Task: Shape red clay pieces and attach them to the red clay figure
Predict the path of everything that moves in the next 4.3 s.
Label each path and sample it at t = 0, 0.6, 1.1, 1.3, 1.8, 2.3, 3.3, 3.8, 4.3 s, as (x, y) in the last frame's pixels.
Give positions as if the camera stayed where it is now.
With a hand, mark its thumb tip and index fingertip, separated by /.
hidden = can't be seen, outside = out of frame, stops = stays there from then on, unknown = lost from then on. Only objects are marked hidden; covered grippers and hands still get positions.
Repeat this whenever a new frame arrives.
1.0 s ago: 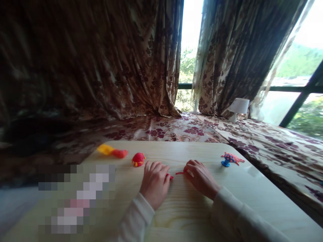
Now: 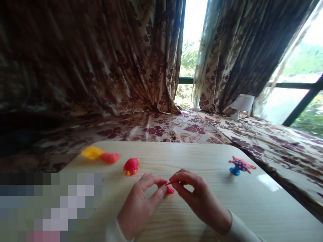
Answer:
thin red clay strip: (169, 184) (166, 187) (151, 178) (153, 179) (164, 182) (167, 181) (176, 172) (176, 176) (222, 208)
left hand: (166, 186)/(169, 185) (166, 188)/(168, 193) (152, 173)/(151, 172) (153, 173)/(154, 173) (164, 174)/(165, 174) (166, 177)/(166, 179) (133, 174)/(125, 153) unknown
right hand: (173, 185)/(169, 188) (170, 190)/(165, 193) (176, 186)/(172, 190) (173, 187)/(169, 181) (165, 187)/(167, 190) (169, 183)/(168, 188) (178, 173)/(178, 175) (179, 175)/(179, 178) (229, 210)/(224, 207)

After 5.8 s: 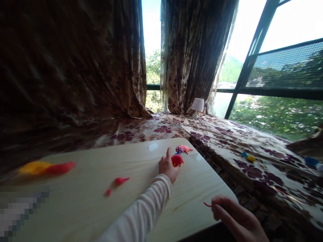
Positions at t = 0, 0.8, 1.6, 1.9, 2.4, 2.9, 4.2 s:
thin red clay strip: (208, 205) (137, 179) (115, 176) (115, 180) hidden hidden hidden
small red clay lump: (121, 181) (121, 181) (121, 181) (117, 183) (117, 182) (113, 179) (110, 179)
left hand: (178, 165)/(170, 148) (137, 177)/(142, 187) (106, 183)/(108, 183) (108, 191)/(109, 193) (112, 184)/(113, 183) (105, 177)/(106, 178) (111, 180)/(110, 181)
right hand: (213, 207)/(211, 205) (135, 179)/(138, 180) (119, 176)/(116, 178) (118, 180)/(114, 186) (119, 181)/(114, 185) (111, 182)/(104, 175) (110, 175)/(108, 176)

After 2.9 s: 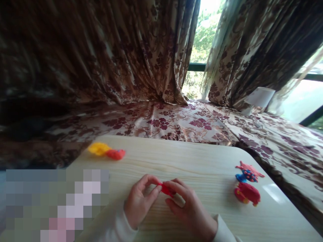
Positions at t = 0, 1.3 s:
left hand: (160, 187)/(160, 187) (165, 191)/(165, 193)
right hand: (168, 197)/(160, 186) (168, 189)/(165, 190)

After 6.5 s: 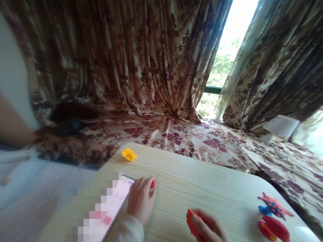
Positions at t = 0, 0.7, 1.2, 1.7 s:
large orange-red clay lump: (193, 222) (197, 225) (175, 222) (177, 217)
left hand: (152, 188)/(156, 183) (194, 202)/(204, 209) (178, 192)/(177, 217) (176, 192)/(182, 204)
right hand: (191, 211)/(191, 223) (201, 239)/(195, 207) (211, 239)/(207, 224) outside

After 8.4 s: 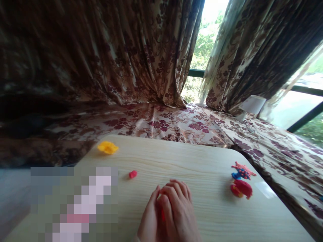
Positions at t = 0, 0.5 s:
large orange-red clay lump: (163, 214) (156, 218)
left hand: (164, 188)/(171, 189) (154, 183)/(157, 200)
right hand: (164, 197)/(161, 196) (171, 214)/(165, 196)

